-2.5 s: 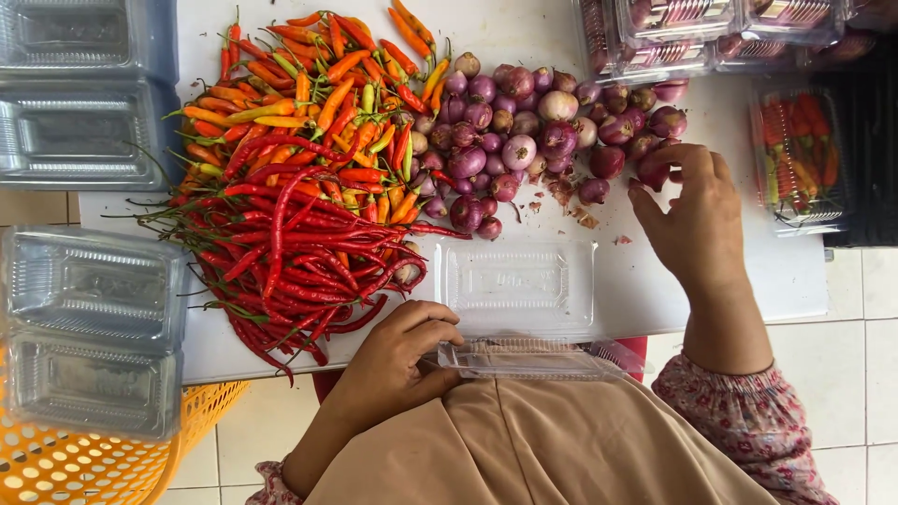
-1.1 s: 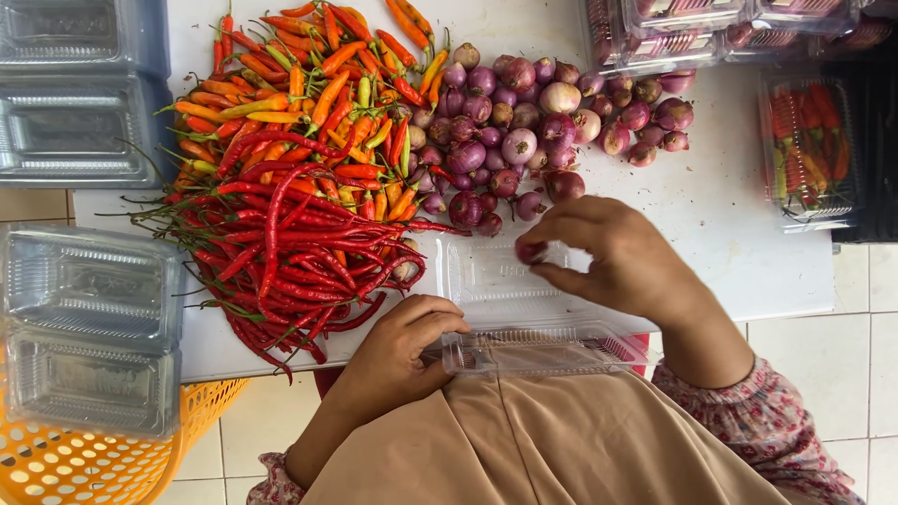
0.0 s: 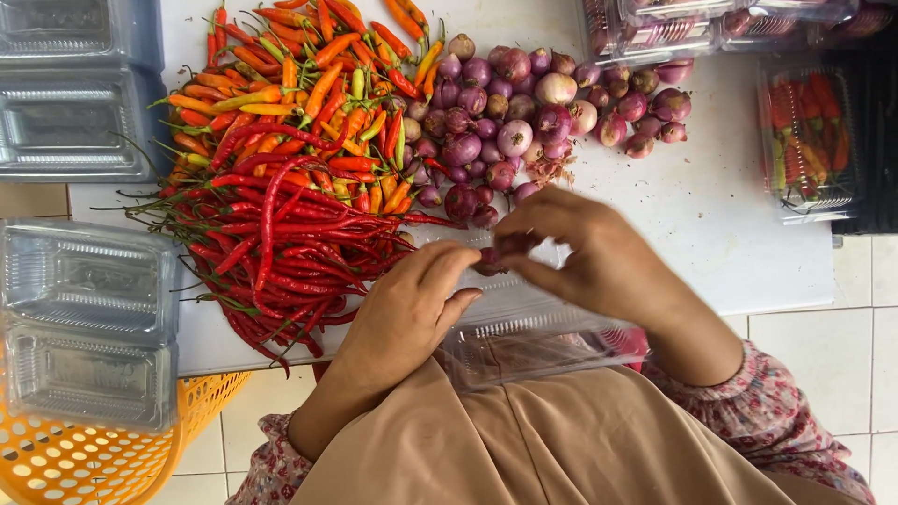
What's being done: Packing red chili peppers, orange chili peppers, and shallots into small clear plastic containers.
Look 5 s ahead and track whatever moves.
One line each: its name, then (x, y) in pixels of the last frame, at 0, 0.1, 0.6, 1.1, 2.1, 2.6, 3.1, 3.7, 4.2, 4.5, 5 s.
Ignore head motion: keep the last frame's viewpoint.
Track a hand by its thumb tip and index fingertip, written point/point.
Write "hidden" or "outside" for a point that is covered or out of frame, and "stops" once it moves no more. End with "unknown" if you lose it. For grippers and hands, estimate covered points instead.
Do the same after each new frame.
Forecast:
brownish red shallot: hidden hidden (470, 248) (471, 248) (470, 249) (472, 257) (476, 267) (476, 267) (474, 266) (479, 269) (465, 250)
dark red pointed shallot: (498, 257) (489, 259) (488, 269) (476, 281) (474, 286) (484, 284) (497, 300) (502, 280) (501, 284) stops
left hand: (473, 290)/(479, 253) (479, 293)/(479, 235) (463, 280)/(471, 244) (474, 301)/(472, 245) (470, 309)/(474, 248) (485, 307)/(486, 259) (501, 317)/(498, 269) (463, 292)/(468, 274) (469, 291)/(467, 273) (466, 281)/(478, 255) (451, 264)/(463, 240)
right hand: (497, 266)/(485, 233) (484, 275)/(466, 243) (499, 289)/(490, 241) (497, 290)/(486, 272) (492, 296)/(471, 274) (511, 292)/(488, 269) (509, 281)/(491, 283) (503, 311)/(494, 272) (508, 307)/(500, 276) (510, 303)/(500, 276) (501, 301)/(479, 283)

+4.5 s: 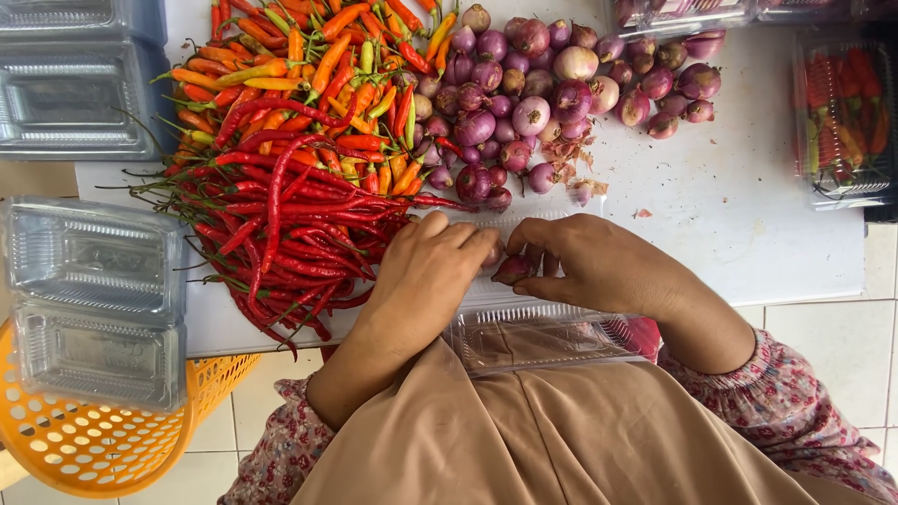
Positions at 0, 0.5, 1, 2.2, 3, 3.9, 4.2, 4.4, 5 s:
brownish red shallot: (491, 251) (477, 231) (478, 231) (477, 231) (476, 227) (469, 227) stops
dark red pointed shallot: (512, 268) (507, 266) (485, 269) (471, 262) (473, 258) stops
dark purple shallot: (571, 101) (571, 101) (571, 101) (571, 101) (571, 101) (510, 226) stops
left hand: (477, 264)/(490, 237) (462, 246)/(475, 221) (464, 248)/(476, 227) (477, 280)/(483, 222) (476, 282)/(481, 233) (478, 277)/(500, 231) (480, 276)/(491, 222) stops
right hand: (523, 287)/(513, 259) (514, 285)/(491, 266) (498, 293)/(499, 269) (552, 194)/(542, 180) (559, 130)/(564, 69) (519, 242)/(509, 229) (518, 249)/(502, 220) (512, 240)/(503, 209) (544, 125)/(525, 96)

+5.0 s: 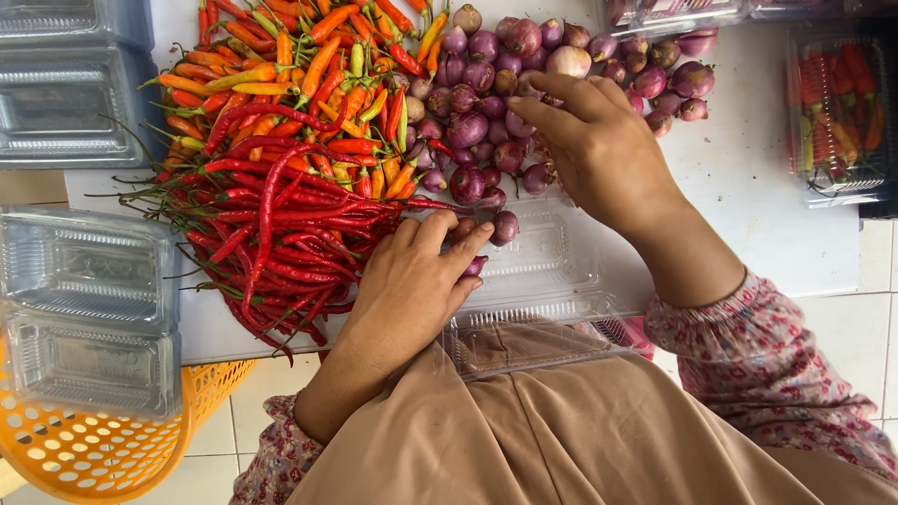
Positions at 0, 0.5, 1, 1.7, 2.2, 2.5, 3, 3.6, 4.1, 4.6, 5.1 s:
light purple round shallot: (522, 119) (528, 246) (508, 260) (504, 258) (514, 257) (522, 262) (527, 262) (498, 262) stops
left hand: (473, 282)/(487, 224) (477, 282)/(483, 227) (475, 283)/(480, 227) (486, 294)/(494, 210) (477, 286)/(500, 227) (477, 284)/(502, 223) (476, 287)/(498, 223) (477, 285)/(493, 228) (492, 276)/(494, 226) stops
right hand: (537, 127)/(517, 98) (534, 271)/(521, 248) (517, 276)/(502, 266) (515, 274)/(502, 213) (531, 276)/(531, 252) (527, 292)/(510, 268) (524, 289)/(516, 274) (505, 288)/(521, 262) (515, 271)/(513, 230) (585, 103)/(578, 84) (566, 72)/(556, 54)

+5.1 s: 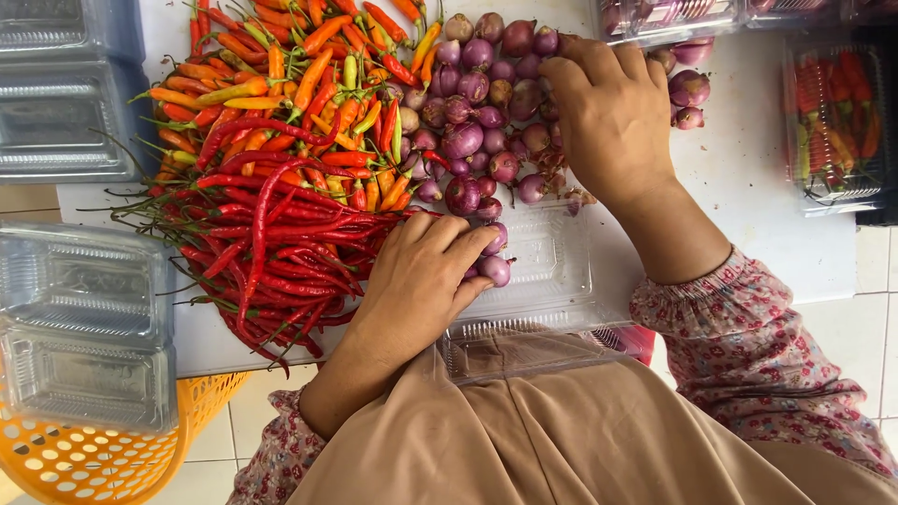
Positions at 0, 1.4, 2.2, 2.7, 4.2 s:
large pale shallot: (561, 76) (540, 243) (539, 250) (533, 238) (531, 233)
pink and cream shallot: (588, 106) (588, 106) (588, 106) (588, 106) (537, 282)
left hand: (487, 287)/(495, 236) (488, 286)/(491, 236) (489, 286)/(493, 237) (497, 286)/(496, 229) (482, 287)/(527, 237)
right hand: (561, 83)/(551, 65) (539, 253)/(546, 228) (539, 260)/(531, 250) (547, 252)/(532, 234) (560, 300)/(552, 282)

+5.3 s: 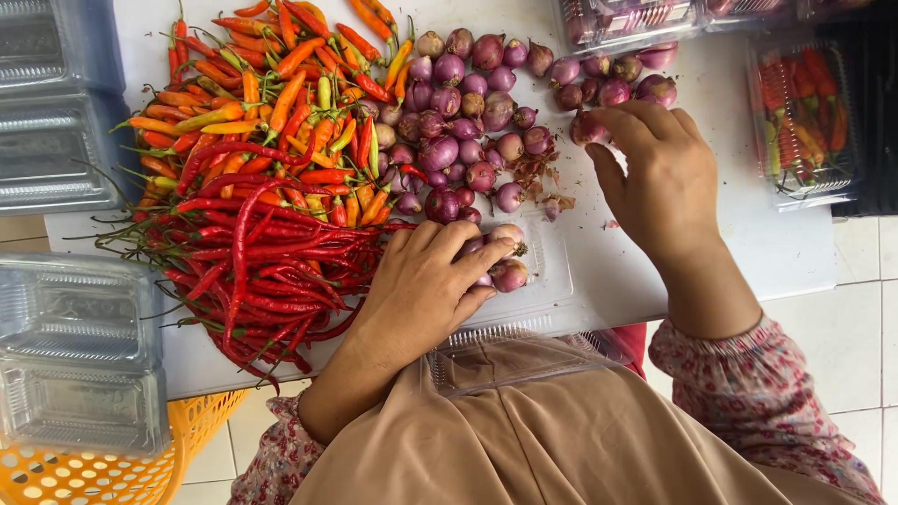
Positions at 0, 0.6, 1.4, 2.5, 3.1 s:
reddish purple shallot: (589, 129) (559, 217) (537, 241) stops
plump purple shallot: (655, 91) (655, 91) (655, 91) (540, 272) (570, 260)
right hand: (595, 142)/(597, 114) (548, 234)/(549, 209) (617, 135)/(614, 126) (547, 292)/(545, 264) (579, 274)/(557, 254)

